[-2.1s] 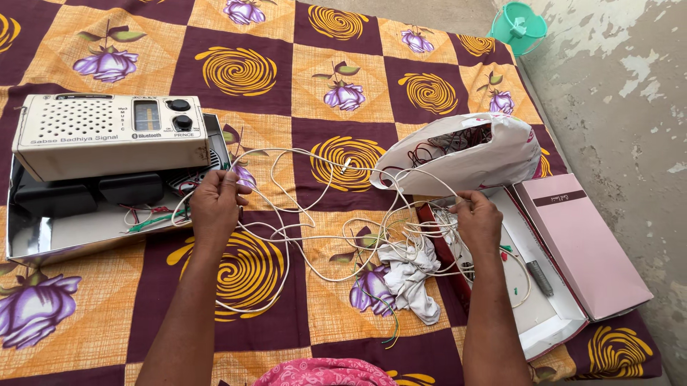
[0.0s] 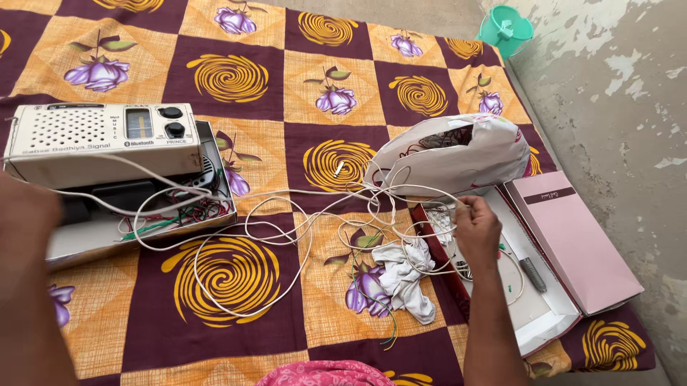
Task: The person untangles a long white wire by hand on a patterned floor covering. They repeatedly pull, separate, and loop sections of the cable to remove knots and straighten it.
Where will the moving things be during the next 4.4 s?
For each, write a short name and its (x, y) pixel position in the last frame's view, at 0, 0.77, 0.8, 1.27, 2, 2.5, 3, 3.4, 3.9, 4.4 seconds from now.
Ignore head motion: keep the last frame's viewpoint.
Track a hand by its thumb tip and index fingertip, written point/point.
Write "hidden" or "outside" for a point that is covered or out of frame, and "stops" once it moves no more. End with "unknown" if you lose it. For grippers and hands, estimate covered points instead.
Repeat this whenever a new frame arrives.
long white wire: (295, 209) (296, 213) (289, 213) (226, 220) (239, 225) (285, 203) (237, 226) (237, 222) (241, 222) (249, 224)
left hand: (53, 179)/(33, 159) (289, 186)/(299, 186) (269, 177)/(282, 178) (29, 166)/(48, 167) (326, 209)/(334, 178) (167, 146)/(181, 140) (111, 161)/(51, 126) (334, 209)/(342, 209) (84, 157)/(92, 173) (254, 213)/(237, 206)
right hand: (459, 203)/(457, 204) (466, 199)/(463, 202) (465, 201)/(463, 203) (493, 198)/(494, 199) (454, 192)/(450, 190) (476, 211)/(475, 212) (451, 202)/(448, 202) (453, 201)/(449, 200) (476, 218)/(472, 217) (443, 192)/(436, 188)

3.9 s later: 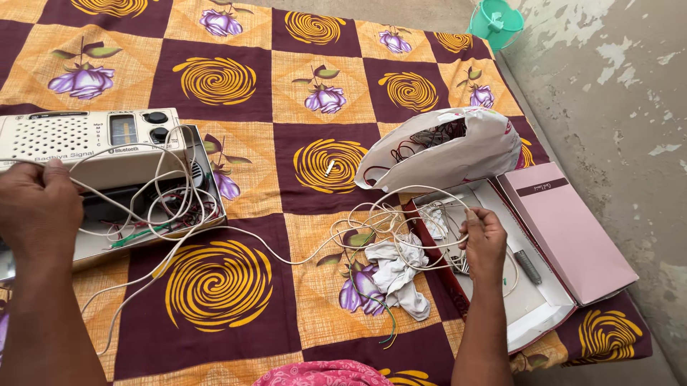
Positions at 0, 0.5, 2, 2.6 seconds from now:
long white wire: (231, 225) (238, 228) (205, 206) (174, 218)
left hand: (67, 166)/(77, 182) (245, 216)/(228, 209) (167, 198)/(170, 200) (247, 199)/(250, 202)
right hand: (469, 212)/(465, 211) (432, 187)/(425, 183) (426, 187)/(421, 181) (294, 225)/(290, 212)

